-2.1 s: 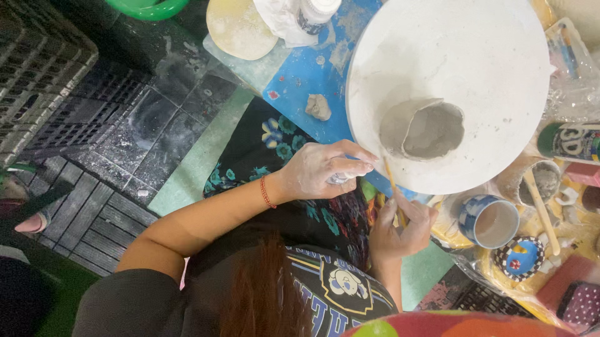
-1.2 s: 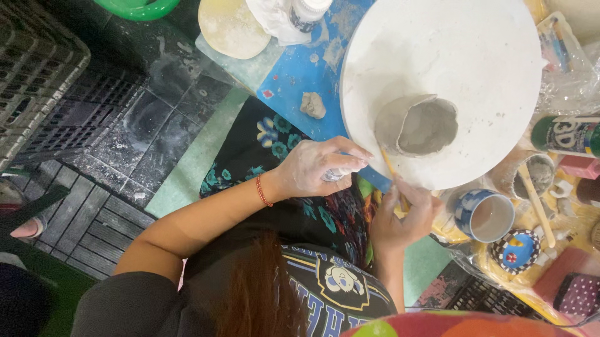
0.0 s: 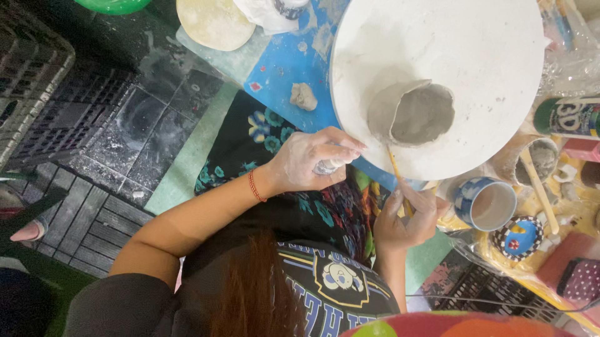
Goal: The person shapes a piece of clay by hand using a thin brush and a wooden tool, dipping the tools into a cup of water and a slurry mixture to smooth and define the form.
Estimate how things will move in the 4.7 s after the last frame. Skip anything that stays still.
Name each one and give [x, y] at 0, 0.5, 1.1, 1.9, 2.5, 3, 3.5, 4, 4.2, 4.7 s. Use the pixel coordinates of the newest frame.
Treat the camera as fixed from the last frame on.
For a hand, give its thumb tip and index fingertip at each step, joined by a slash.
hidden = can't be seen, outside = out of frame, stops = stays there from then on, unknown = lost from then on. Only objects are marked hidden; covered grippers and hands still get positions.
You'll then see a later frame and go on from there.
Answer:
thin yellow brush: [398, 180] [388, 179] [401, 177] [395, 175] [387, 176] [394, 175] [402, 179] [392, 178] [406, 177] [410, 184]
right hand: [403, 184]/[408, 184] [392, 185]/[394, 183] [403, 182]/[410, 186] [396, 180]/[403, 182] [390, 183]/[396, 181] [396, 184]/[404, 181] [405, 186]/[408, 187] [395, 187]/[399, 185] [410, 186]/[415, 188] [414, 190]/[415, 193]

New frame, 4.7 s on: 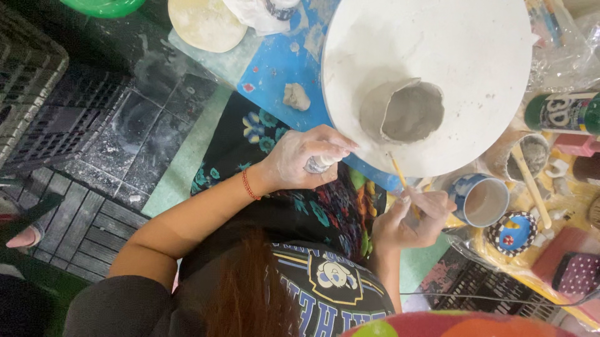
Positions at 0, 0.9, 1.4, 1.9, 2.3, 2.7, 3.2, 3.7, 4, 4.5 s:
thin yellow brush: [404, 184] [395, 189] [396, 188] [396, 189] [389, 184] [403, 180] [405, 187] [398, 192] [407, 199] [413, 203]
small clear spray bottle: [320, 163] [319, 177] [322, 177] [322, 177] [321, 177] [330, 183] [332, 178] [331, 172] stops
gray clay pot: [404, 110] [404, 110] [404, 110] [404, 110] [406, 115] [416, 125] stops
left hand: [338, 168]/[342, 150] [342, 177]/[346, 154] [348, 172]/[352, 153] [345, 171]/[352, 151] [338, 174]/[343, 160] [348, 184]/[358, 167] [349, 183]/[358, 162] [347, 178]/[357, 156] stops
right hand: [408, 191]/[409, 193] [399, 202]/[401, 199] [400, 199]/[405, 199] [399, 202]/[407, 200] [390, 190]/[400, 195] [401, 183]/[409, 185] [405, 195]/[412, 194] [398, 197]/[408, 199] [408, 199]/[408, 192] [420, 211]/[428, 211]

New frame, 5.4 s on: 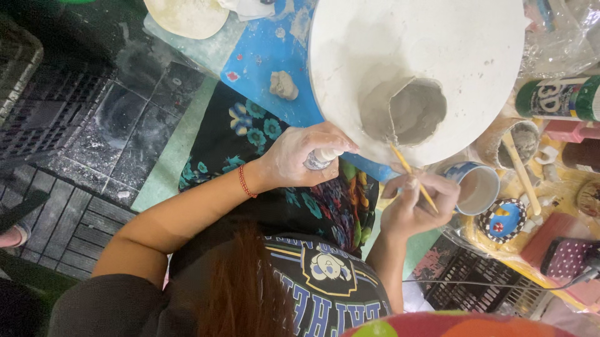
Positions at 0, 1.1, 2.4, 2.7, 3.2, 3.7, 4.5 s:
thin yellow brush: [412, 175] [392, 178] [396, 182] [396, 175] [392, 179] [391, 173] [409, 176]
right hand: [417, 175]/[423, 178] [390, 180]/[403, 183] [398, 194]/[407, 192] [398, 185]/[405, 183] [392, 190]/[401, 183] [397, 190]/[384, 172] [419, 189]/[423, 186]

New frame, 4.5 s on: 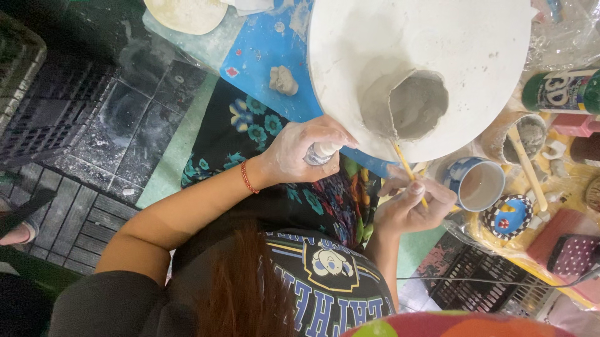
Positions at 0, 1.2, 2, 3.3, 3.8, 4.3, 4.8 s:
thin yellow brush: [410, 173] [417, 176] [438, 187] [434, 175] [457, 202] [445, 195] [434, 191]
small clear spray bottle: [321, 153] [319, 152] [318, 153] [319, 155] [326, 161] [349, 177] [356, 174]
gray clay pot: [406, 105] [406, 105] [406, 105] [406, 109] [434, 111] [440, 110] [440, 110]
left hand: [341, 159]/[342, 138] [340, 159]/[341, 137] [339, 161]/[339, 139] [339, 165]/[341, 142] [342, 163]/[345, 149] [369, 178]/[393, 149] [370, 173]/[398, 147]
right hand: [421, 186]/[424, 183] [433, 196]/[432, 190] [459, 203]/[459, 192] [442, 171]/[443, 176] [479, 217]/[473, 211] [464, 205]/[458, 202] [457, 202]/[446, 203]

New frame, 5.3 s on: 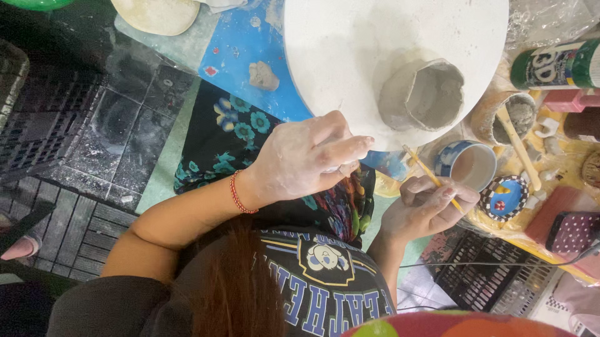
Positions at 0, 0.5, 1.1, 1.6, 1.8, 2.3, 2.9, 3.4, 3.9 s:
thin yellow brush: [433, 179] [411, 169] [412, 157] [456, 186] [437, 187] [483, 143] [452, 65] [436, 86] [436, 86]
small clear spray bottle: [333, 167] [318, 161] [314, 153] [275, 131] [283, 133] [227, 98] [223, 36] [221, 24] [236, 32]
round white turntable: [396, 45] [396, 45] [396, 45] [394, 41] [401, 41] [408, 38] stops
gray clay pot: [423, 95] [423, 95] [423, 95] [390, 89] [378, 81] [368, 65] stops
left hand: [358, 161]/[370, 140] [338, 161]/[342, 139] [334, 153]/[336, 133] [298, 123]/[300, 105] [311, 125]/[306, 95] [250, 108]/[182, 43] [226, 49]/outside [233, 42]/outside outside
right hand: [455, 191]/[444, 190] [413, 179]/[426, 181] [418, 167]/[426, 170] [462, 204]/[464, 204] [450, 200]/[451, 200] [482, 155]/[493, 158] [417, 109]/[432, 74] [441, 98]/[467, 61] outside

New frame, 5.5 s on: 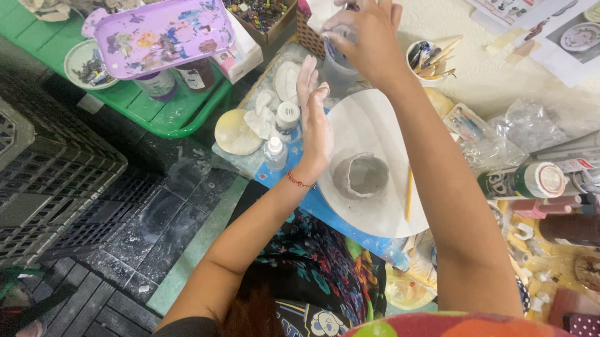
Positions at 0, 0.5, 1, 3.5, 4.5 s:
blue paintbrush: [332, 45] [354, 38] [376, 31] [362, 43] [464, 200]
left hand: [321, 92]/[311, 61] [315, 92]/[309, 64] [321, 118]/[327, 89] [325, 122]/[340, 98] [360, 136]/[377, 124]

